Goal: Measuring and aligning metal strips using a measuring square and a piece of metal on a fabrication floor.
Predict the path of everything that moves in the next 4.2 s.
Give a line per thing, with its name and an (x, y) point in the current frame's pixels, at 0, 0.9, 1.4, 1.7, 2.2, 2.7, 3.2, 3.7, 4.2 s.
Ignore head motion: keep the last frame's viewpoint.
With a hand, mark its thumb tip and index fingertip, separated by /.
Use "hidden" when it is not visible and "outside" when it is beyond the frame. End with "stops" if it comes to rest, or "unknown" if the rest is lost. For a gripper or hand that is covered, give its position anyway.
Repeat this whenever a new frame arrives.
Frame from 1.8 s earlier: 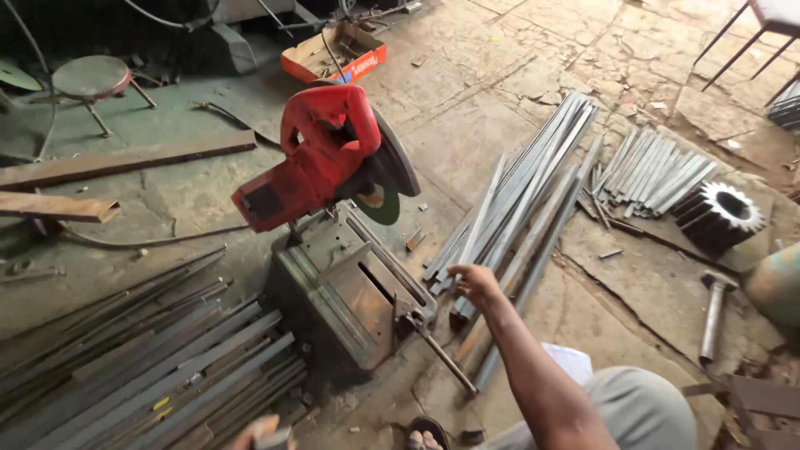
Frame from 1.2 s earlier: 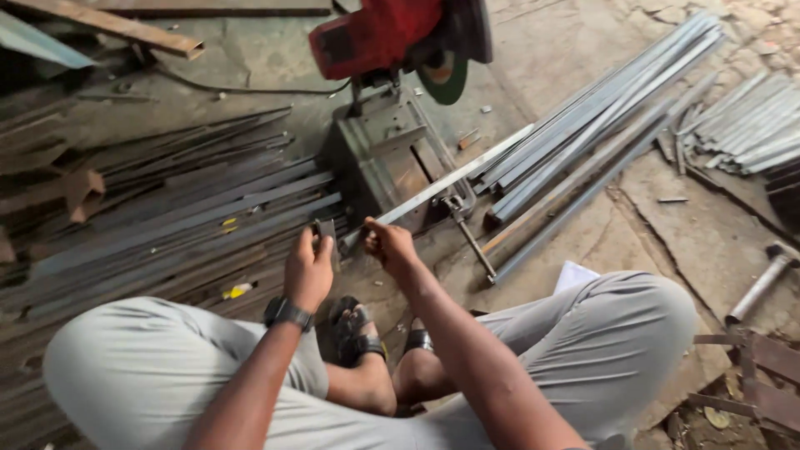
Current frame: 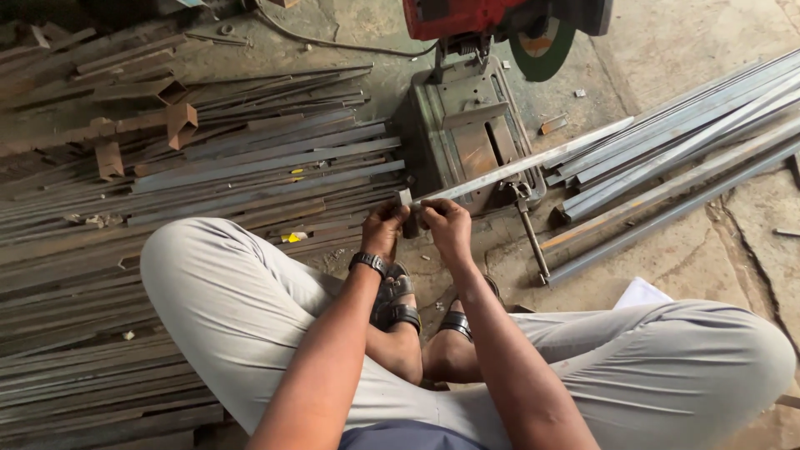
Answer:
small steel try square: (408, 210) (409, 216) (423, 219) (423, 257) (366, 226) (354, 196) (387, 228) (413, 223) (410, 226)
grey flat metal strip: (520, 164) (523, 167) (525, 173) (511, 206) (753, 101) (564, 220) (528, 246) (546, 238) (557, 237)
left hand: (405, 209)/(400, 200) (408, 214)/(403, 206) (420, 217)/(414, 211) (433, 271)/(426, 255) (363, 213)/(357, 201) (346, 178)/(357, 178) (389, 218)/(390, 224) (415, 217)/(418, 212) (411, 219)/(411, 217)
right hand: (425, 208)/(422, 204) (419, 238)/(426, 231) (495, 212)/(491, 206) (534, 182)/(514, 186) (639, 138)/(627, 143) (563, 225)/(574, 220) (526, 258)/(530, 249) (538, 245)/(542, 240) (520, 212)/(518, 197)

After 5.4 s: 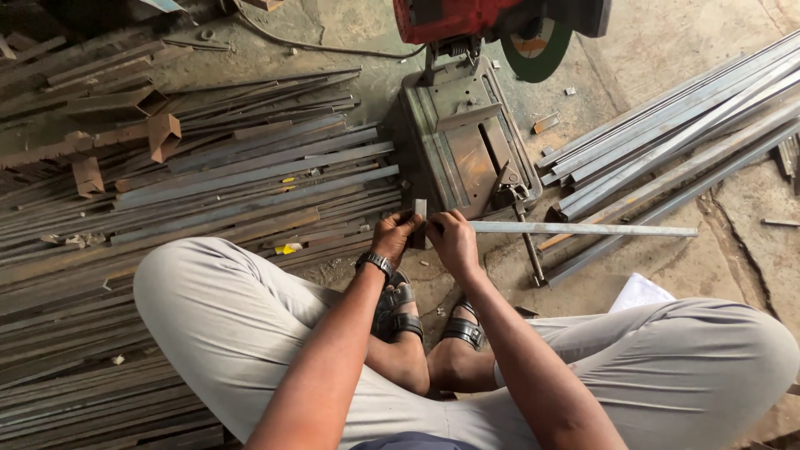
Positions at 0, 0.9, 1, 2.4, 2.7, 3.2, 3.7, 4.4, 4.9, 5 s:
small steel try square: (420, 221) (420, 215) (423, 209) (303, 197) (310, 203) (319, 210) (328, 218) (382, 223) (420, 239) (420, 241)
grey flat metal strip: hidden hidden hidden hidden (636, 105) (645, 97) (635, 120) (542, 179) (538, 187) (541, 189)
small thin marking stick: hidden hidden hidden (401, 195) (581, 136) (565, 141) (554, 145) (509, 194) (468, 237) (455, 243)
left hand: (418, 216)/(420, 215) (419, 211)/(419, 213) (426, 206)/(422, 206) (268, 179)/(299, 172) unknown
right hand: (429, 225)/(432, 218) (581, 221)/(577, 215) (581, 235)/(577, 212) (385, 218)/(385, 212) (572, 144)/(573, 139) (560, 161)/(559, 163) (542, 181)/(534, 179) (479, 184)/(473, 170) (487, 237)/(486, 227) (464, 249)/(461, 240)

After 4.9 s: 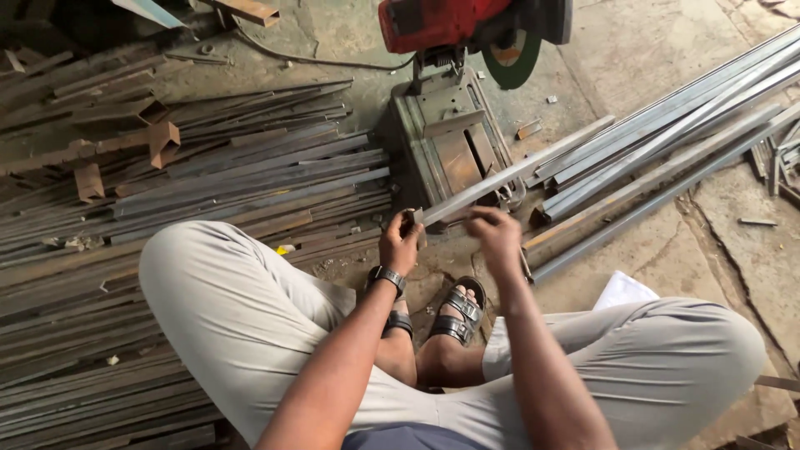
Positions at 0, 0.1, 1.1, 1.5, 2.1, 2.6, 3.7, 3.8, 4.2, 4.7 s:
small steel try square: (411, 224) (412, 226) (417, 234) (423, 232) (390, 274) (354, 223) (386, 208) (393, 212) (415, 213) (409, 219)
grey flat metal strip: (516, 170) (520, 172) (527, 174) (527, 179) (493, 211) (757, 37) (530, 228) (537, 226) (566, 231) (552, 232)
left hand: (420, 224)/(412, 211) (422, 227)/(416, 216) (421, 234)/(416, 224) (428, 233)/(419, 221) (406, 278)/(397, 257) (344, 206)/(358, 206) (383, 201)/(388, 197) (393, 199)/(399, 193) (414, 204)/(417, 198) (409, 208)/(411, 208)
right hand: (472, 217)/(471, 208) (452, 230)/(449, 222) (429, 239)/(433, 231) (474, 233)/(473, 228) (520, 183)/(511, 184) (677, 120)/(675, 118) (538, 237)/(548, 232) (537, 235)/(550, 228) (555, 238)/(554, 224) (543, 234)/(542, 224)

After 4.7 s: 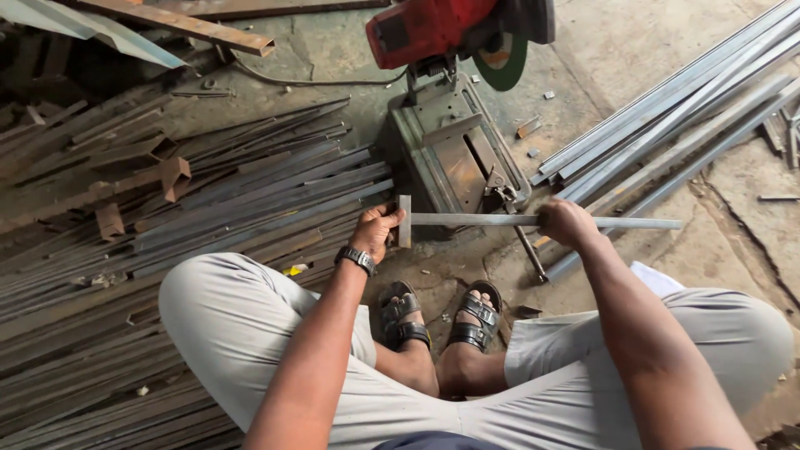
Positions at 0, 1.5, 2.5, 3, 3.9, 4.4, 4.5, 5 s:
small steel try square: (404, 221) (405, 219) (393, 208) (377, 193) (335, 196) (367, 243) (369, 246) (384, 262)
grey flat metal strip: (545, 221) (543, 222) (523, 218) (387, 227) hidden hidden hidden hidden
left hand: (403, 210)/(405, 211) (404, 209)/(407, 206) (393, 207)/(391, 208) (373, 220)/(376, 200) (337, 205)/(339, 179) (369, 238)/(366, 213) (371, 244)/(369, 219) (384, 256)/(389, 240)
right hand: (539, 225)/(537, 215) (415, 236)/(420, 231) (556, 223)/(562, 217) (452, 244)/(449, 229) (482, 256)/(478, 255) (537, 238)/(543, 258) (527, 240)/(542, 255) (535, 230)/(543, 240)

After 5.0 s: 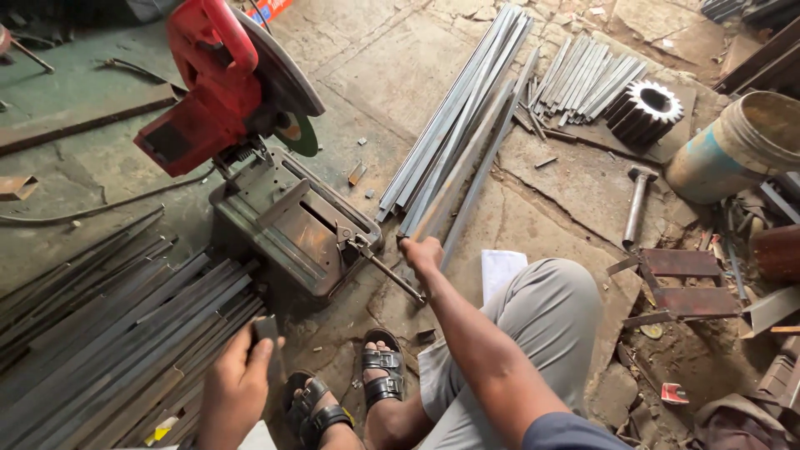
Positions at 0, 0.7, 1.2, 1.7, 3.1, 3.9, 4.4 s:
small steel try square: (269, 346) (285, 352) (288, 318) (312, 287) (321, 281) stops
flat metal strip with rusty end: (462, 169) (464, 175) (443, 165) (436, 182) (440, 191) stops
left hand: (266, 342)/(266, 323) (284, 344)/(282, 327) (294, 309)/(297, 297) (308, 282)/(312, 275) (316, 278)/(317, 276) stops
right hand: (405, 244)/(416, 249) (424, 225)/(426, 228) (374, 229)/(377, 235) (346, 262)/(345, 268) (339, 261)/(340, 256) (327, 276)/(328, 270) (328, 287)/(330, 283)

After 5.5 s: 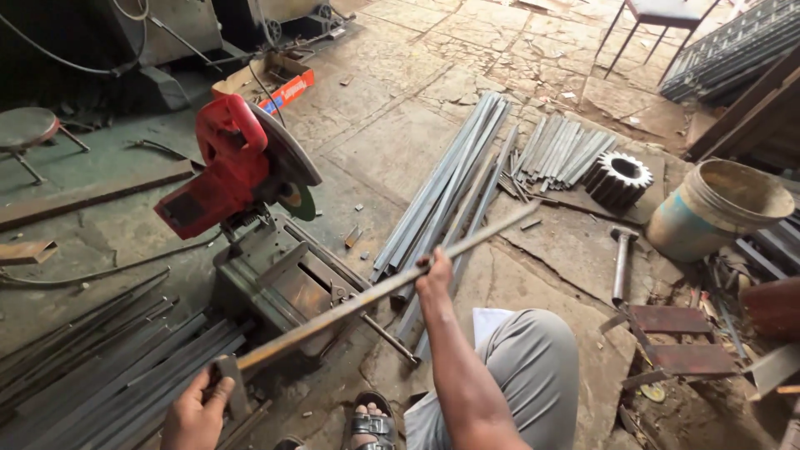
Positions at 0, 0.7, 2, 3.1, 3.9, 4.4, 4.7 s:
small steel try square: (231, 385) (176, 367) (279, 365) (281, 369) (284, 359) (265, 349) (132, 322)
flat metal strip with rusty end: (394, 284) (389, 276) (413, 294) (404, 297) (413, 296) (396, 296) hidden
left hand: (232, 383)/(228, 364) (164, 353)/(177, 346) (270, 354)/(274, 349) (273, 360)/(278, 357) (280, 349)/(284, 346) (261, 335)/(264, 346) (132, 329)/(139, 336)
right hand: (438, 246)/(436, 249) (398, 276)/(403, 269) (352, 320)/(340, 308) (280, 361)/(284, 354) (383, 309)/(381, 306) (445, 308)/(434, 284) unknown

